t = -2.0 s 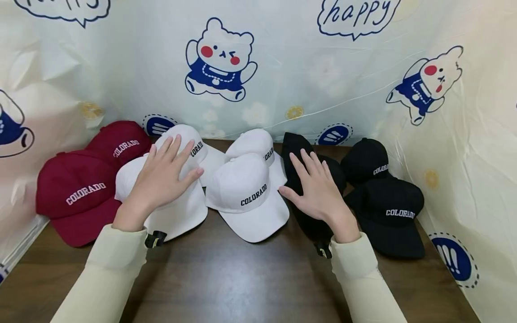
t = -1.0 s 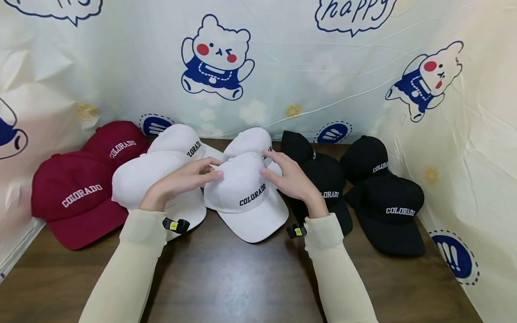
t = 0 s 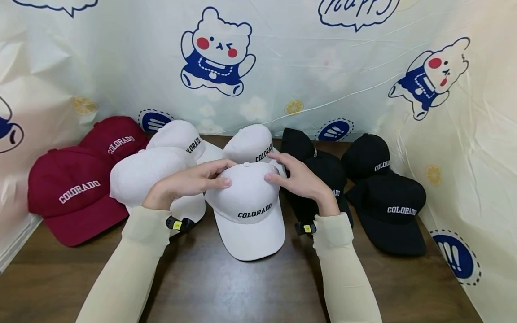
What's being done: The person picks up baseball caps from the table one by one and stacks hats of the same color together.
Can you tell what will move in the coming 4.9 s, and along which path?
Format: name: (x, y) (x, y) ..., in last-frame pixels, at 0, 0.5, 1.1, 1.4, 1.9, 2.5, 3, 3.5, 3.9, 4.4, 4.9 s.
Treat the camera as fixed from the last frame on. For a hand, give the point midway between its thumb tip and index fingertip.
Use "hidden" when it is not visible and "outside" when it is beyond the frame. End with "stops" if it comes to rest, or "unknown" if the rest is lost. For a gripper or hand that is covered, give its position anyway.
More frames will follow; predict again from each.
white Colorado baseball cap: (249, 205) (251, 211) (251, 216) (251, 213) stops
white Colorado baseball cap: (250, 145) (250, 145) (250, 145) (250, 145) (250, 145) (250, 145) (250, 145) (250, 145) (247, 148) (239, 146) (220, 130)
left hand: (227, 177) (231, 178) (227, 186) (228, 183) (227, 179) (224, 166) (217, 141) (221, 147) (227, 152) (226, 143) (206, 123)
right hand: (260, 166) (266, 183) (267, 188) (266, 186) (263, 184) (263, 173) (270, 154) (272, 150) stops

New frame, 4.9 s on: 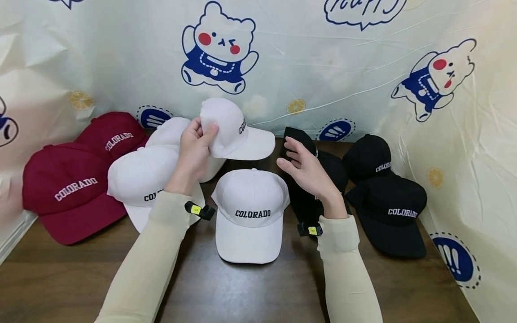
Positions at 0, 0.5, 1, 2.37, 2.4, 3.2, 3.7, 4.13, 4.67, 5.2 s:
white Colorado baseball cap: (232, 132) (241, 134) (250, 158) (251, 189) (251, 189) (251, 206) (250, 208) (249, 203) (248, 200) (248, 198)
left hand: (208, 121) (210, 116) (220, 134) (220, 158) (220, 158) (223, 170) (225, 174) (225, 169) stops
right hand: (276, 149) (284, 142) (283, 142) (272, 166) (272, 167) (269, 180) (267, 183) (265, 178) (262, 176) (262, 172)

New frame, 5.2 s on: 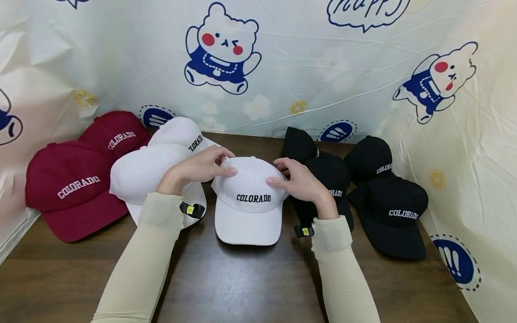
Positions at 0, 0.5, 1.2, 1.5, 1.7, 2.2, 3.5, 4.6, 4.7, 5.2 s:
white Colorado baseball cap: (146, 178) (146, 178) (146, 178) (146, 178) (146, 178) (146, 178) (160, 188) (174, 175) (180, 176) (215, 188)
left hand: (227, 166) (227, 166) (230, 167) (231, 166) (228, 163) (195, 141) (132, 159) (139, 151) (142, 151) (186, 159)
right hand: (264, 172) (264, 173) (267, 172) (268, 172) (268, 172) (268, 168) (242, 174) (245, 169) (245, 167) (249, 159)

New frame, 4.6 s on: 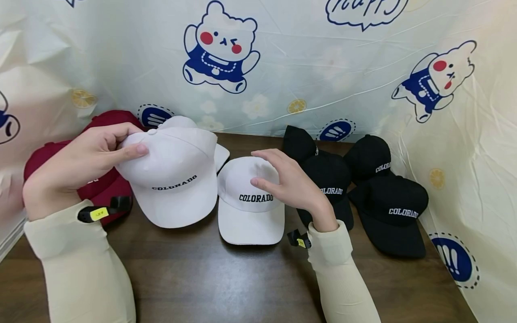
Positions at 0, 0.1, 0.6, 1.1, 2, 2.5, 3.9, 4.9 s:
white Colorado baseball cap: (171, 174) (177, 175) (215, 187) (237, 199) (253, 205) (254, 203) (252, 198) (250, 197)
left hand: (137, 150) (140, 150) (185, 158) (218, 165) (224, 177) (229, 173) stops
right hand: (244, 168) (244, 166) (248, 158) (257, 170) (270, 176) (272, 175) (268, 172) (266, 173)

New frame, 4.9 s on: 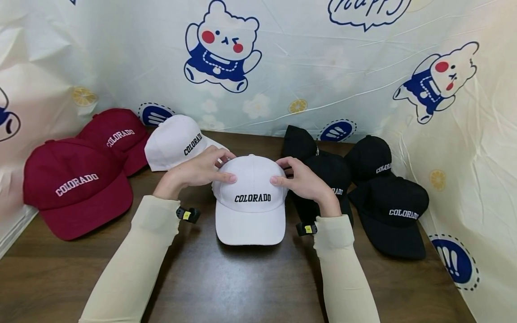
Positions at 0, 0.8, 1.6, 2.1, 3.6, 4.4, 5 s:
white Colorado baseball cap: (180, 141) (180, 141) (180, 141) (180, 141) (187, 147) (170, 126) (183, 126)
left hand: (228, 170) (227, 170) (200, 144) (168, 123) (155, 135) (137, 109) (143, 105)
right hand: (267, 172) (267, 172) (270, 164) (268, 160) (252, 165) (259, 161) (263, 155)

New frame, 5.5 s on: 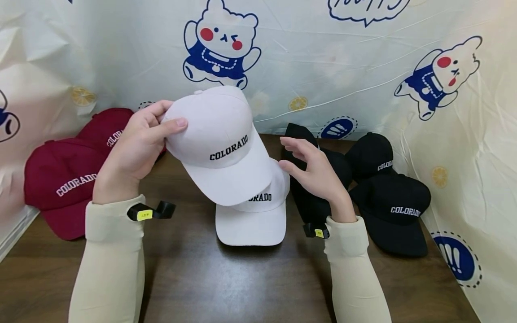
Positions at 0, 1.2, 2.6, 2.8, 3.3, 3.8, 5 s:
white Colorado baseball cap: (218, 142) (256, 189) (254, 198) (254, 197) (253, 194) (250, 189) (245, 180)
left hand: (178, 116) (228, 151) (231, 162) (231, 162) (233, 165) (230, 162) (224, 154)
right hand: (273, 151) (274, 158) (270, 169) (269, 169) (269, 170) (266, 164) (262, 161)

